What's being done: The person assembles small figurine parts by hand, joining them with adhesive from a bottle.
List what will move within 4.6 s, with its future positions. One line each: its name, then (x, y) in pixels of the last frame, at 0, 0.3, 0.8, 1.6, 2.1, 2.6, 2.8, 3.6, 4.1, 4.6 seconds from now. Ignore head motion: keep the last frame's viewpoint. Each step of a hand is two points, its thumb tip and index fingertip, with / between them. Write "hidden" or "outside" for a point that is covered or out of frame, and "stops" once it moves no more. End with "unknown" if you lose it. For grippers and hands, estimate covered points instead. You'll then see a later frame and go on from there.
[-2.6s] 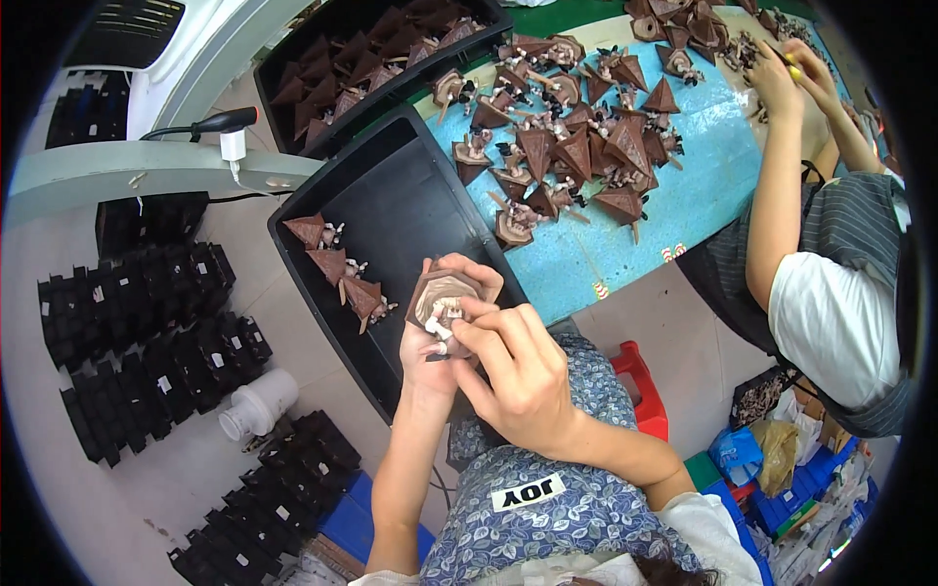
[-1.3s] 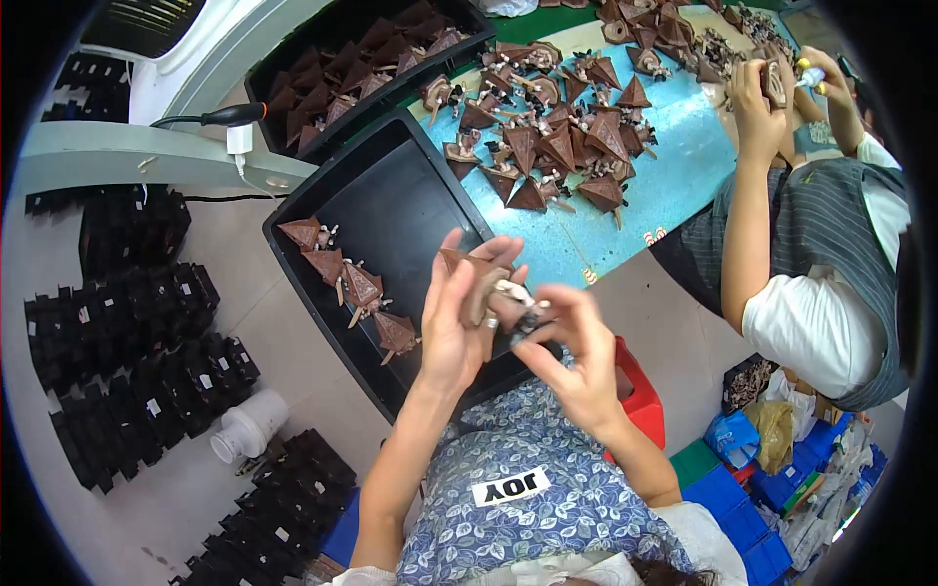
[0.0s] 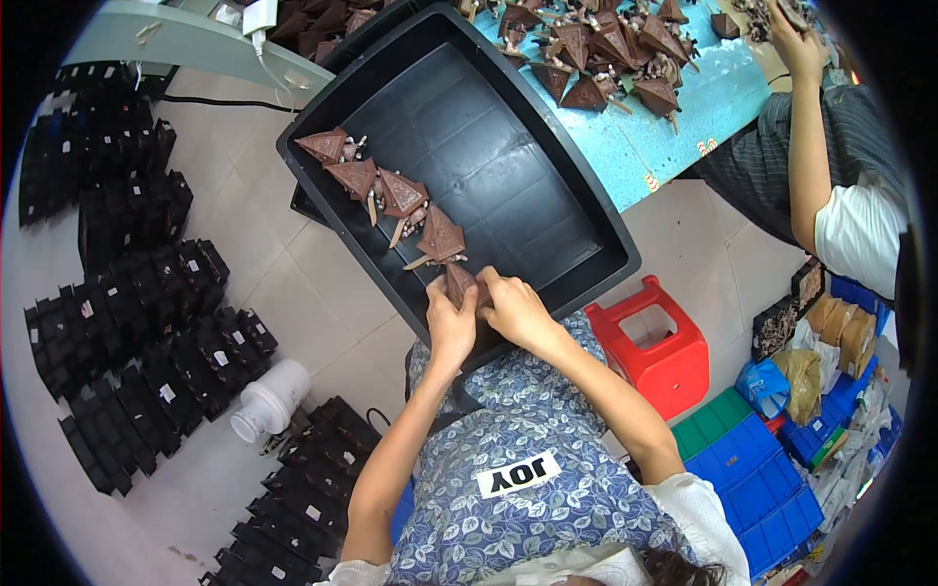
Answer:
brown cone-base figurine: (440, 237) (435, 244) (440, 256) (445, 243) (449, 234) (449, 234) (449, 234) (449, 234) (449, 234) hidden
brown cone-base figurine: (463, 286) (465, 307) stops
brown cone-base figurine: (553, 79) (553, 79) (553, 79) (545, 72) (570, 108) (521, 158) (479, 178) (381, 114) (378, 122) (378, 122)
brown cone-base figurine: (508, 51) (508, 51) (508, 51) (508, 51) (508, 51) (508, 51) (508, 51) (517, 61) (520, 83) (524, 150)
left hand: (473, 287)/(445, 276) (440, 277)/(412, 243) (432, 184)/(408, 154) (492, 99)/(532, 123) (512, 75)/(549, 75) (480, 124)/(530, 125) (452, 137)/(486, 144) (398, 102)/(369, 100) (467, 48)/(537, 51) (480, 107)/(528, 114)
right hand: (483, 309)/(486, 283) (446, 278)/(441, 210) (459, 294)/(458, 220) (567, 83)/(570, 82) (598, 150)/(605, 86) (530, 180)/(553, 163) (487, 215)/(500, 170) (520, 54)/(520, 32) (584, 129)/(611, 82) (547, 207)/(568, 156)

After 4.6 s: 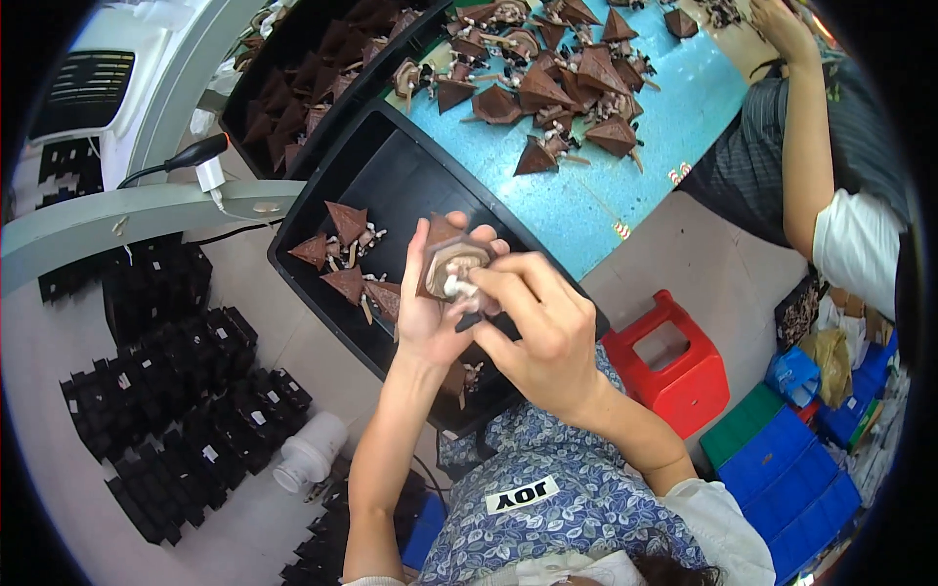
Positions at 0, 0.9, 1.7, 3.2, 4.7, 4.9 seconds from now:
brown cone-base figurine: (453, 267) (451, 307) (330, 359) (359, 400) (337, 365) (328, 359)
small white glue bottle: hidden hidden outside (416, 342) (196, 8) outside
left hand: (415, 224)/(454, 228) (420, 307)/(448, 254) (290, 338)/(318, 289) (317, 342)/(371, 318) (329, 344)/(329, 317) (319, 337)/(316, 307)
right hand: (482, 315)/(487, 273) (452, 336)/(480, 329) (188, 13)/outside (409, 385)/(407, 320) (192, 22)/outside (200, 2)/outside

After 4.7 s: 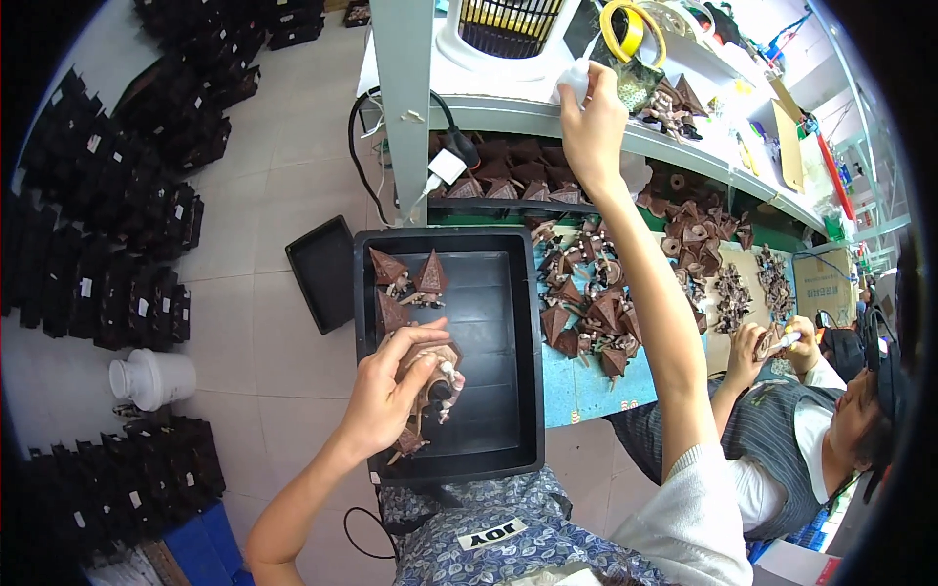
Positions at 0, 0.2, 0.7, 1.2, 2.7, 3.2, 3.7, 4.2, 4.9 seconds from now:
brown cone-base figurine: (434, 375) (446, 369) (541, 397) (594, 415) (621, 434) (613, 433) (616, 433) (527, 395) (459, 373)
small white glue bottle: (576, 82) (595, 73) hidden hidden hidden hidden hidden hidden hidden
left hand: (434, 356)/(444, 340) (445, 349)/(454, 329) (543, 376)/(549, 356) (592, 396)/(602, 380) (618, 418)/(631, 405) (612, 414)/(618, 406) (610, 424)/(625, 408) (529, 378)/(533, 370) (475, 364)/(477, 358)
right hand: (565, 84)/(586, 66) (584, 87)/(624, 67) (528, 453)/(544, 340) (582, 461)/(604, 366) (626, 415)/(628, 394) (619, 415)/(620, 394) (627, 425)/(632, 395) (558, 416)/(563, 391) (448, 386)/(469, 347)

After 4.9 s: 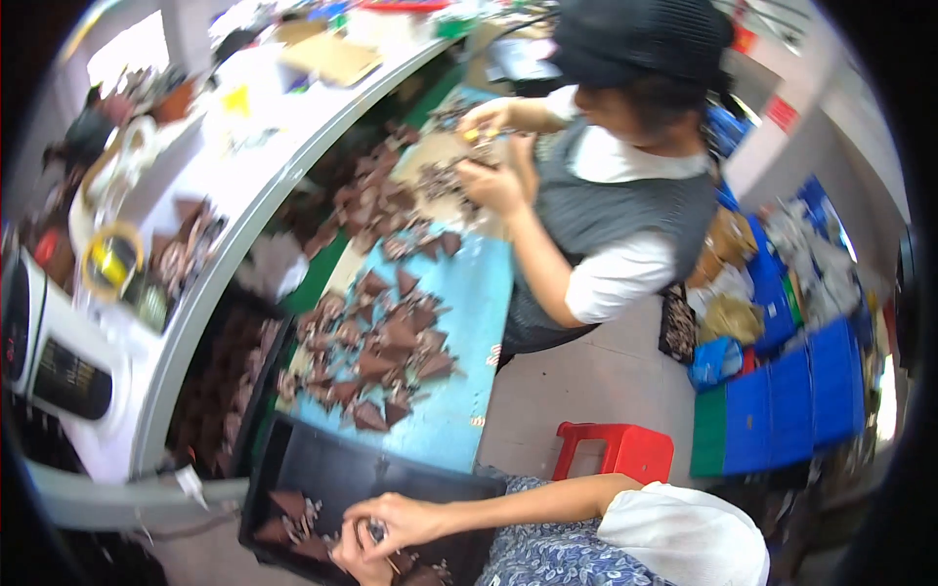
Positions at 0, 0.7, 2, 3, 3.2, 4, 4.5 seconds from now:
brown cone-base figurine: (366, 536) (407, 577) outside (388, 563) (385, 563) (340, 582) (353, 542)
left hand: (363, 520)/(362, 512) (408, 563)/(410, 559) (452, 581)/(449, 582) (375, 558)/(370, 557) (379, 560)/(376, 561) (347, 568)/(343, 555) (359, 542)/(344, 521)
right hand: (370, 553)/(348, 516) (322, 515)/(282, 496) (364, 554)/(354, 523) (407, 555)/(394, 524) (317, 503)/(314, 461) (369, 580)/(337, 533) (378, 547)/(369, 520)

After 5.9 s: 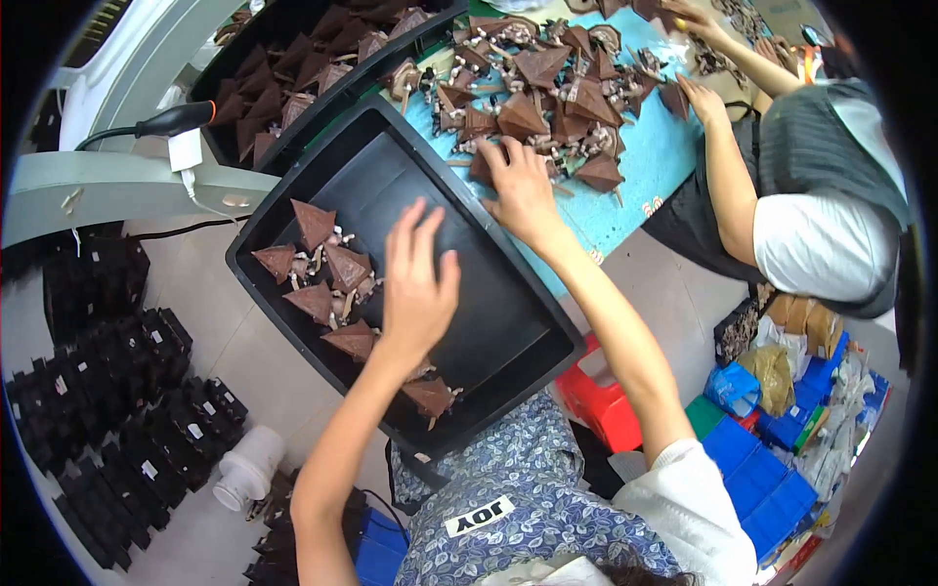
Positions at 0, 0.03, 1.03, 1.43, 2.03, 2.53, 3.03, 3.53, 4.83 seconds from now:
brown cone-base figurine: (487, 166) (487, 162) (503, 276) (473, 317) (404, 298) stops
brown cone-base figurine: (521, 181) (521, 181) (521, 181) (521, 181) (521, 181) (516, 186) (485, 298) (447, 341) hidden
brown cone-base figurine: (599, 173) (599, 173) (599, 173) (599, 173) (599, 173) (599, 173) (599, 173) (599, 173) (513, 342)
left hand: (441, 254)/(431, 211) (458, 247)/(449, 202) (411, 254)/(494, 241) (399, 276)/(447, 275) (405, 309)/(385, 275) (443, 312)/(418, 273) (422, 257)/(430, 246) (406, 291)/(414, 281) (445, 288)/(485, 304)
right hand: (491, 183)/(493, 140) (492, 179)/(490, 135) (525, 330)/(508, 289) (462, 386)/(488, 332) (421, 314)/(419, 299) (515, 185)/(557, 166) (510, 325)/(522, 301) (476, 370)/(489, 344) (493, 385)/(501, 353)

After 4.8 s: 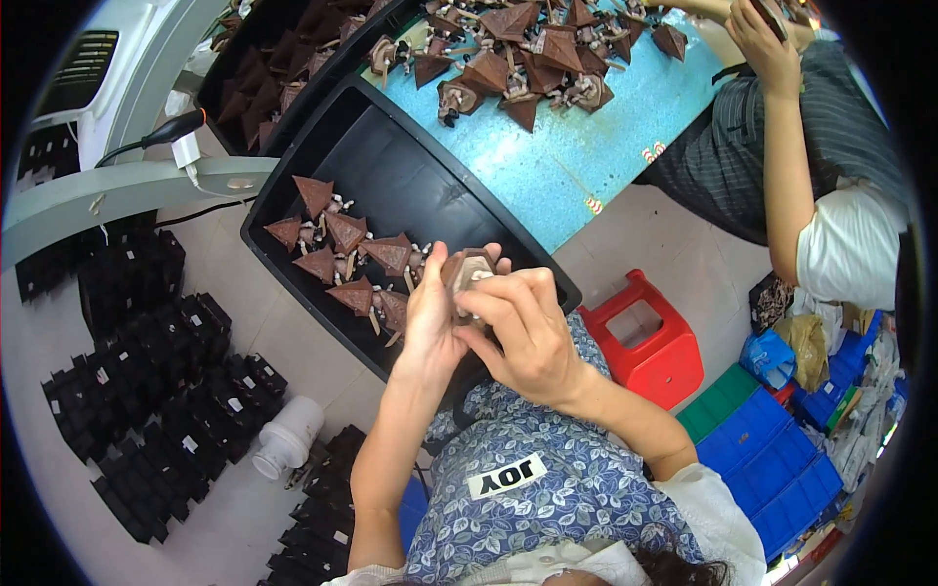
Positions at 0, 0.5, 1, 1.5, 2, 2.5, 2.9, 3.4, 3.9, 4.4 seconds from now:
brown cone-base figurine: (469, 281) (434, 335) (466, 323) (462, 331) stops
brown cone-base figurine: (520, 110) (520, 110) (520, 110) (520, 110) (473, 156) (424, 212) (428, 239) (367, 183) (332, 167) (332, 167)
brown cone-base figurine: (459, 98) (459, 98) (459, 98) (459, 98) (459, 98) (459, 98) (459, 98) (459, 98) (470, 80) (428, 226)
left hand: (433, 240)/(472, 253) (417, 264)/(423, 291) (441, 283)/(442, 257) (457, 290)/(452, 263) (506, 169)/(479, 96) (368, 187)/(431, 175) (378, 206)/(423, 204) (341, 150)/(359, 163) (318, 176)/(298, 178) (383, 201)/(415, 197)
right hand: (470, 330)/(466, 294) (436, 384)/(450, 352) (493, 308)/(483, 296) (494, 115)/(519, 79) (503, 172)/(471, 130) (467, 258)/(446, 235) (439, 293)/(453, 234) (483, 169)/(497, 139) (478, 89)/(487, 75) (469, 234)/(479, 233)

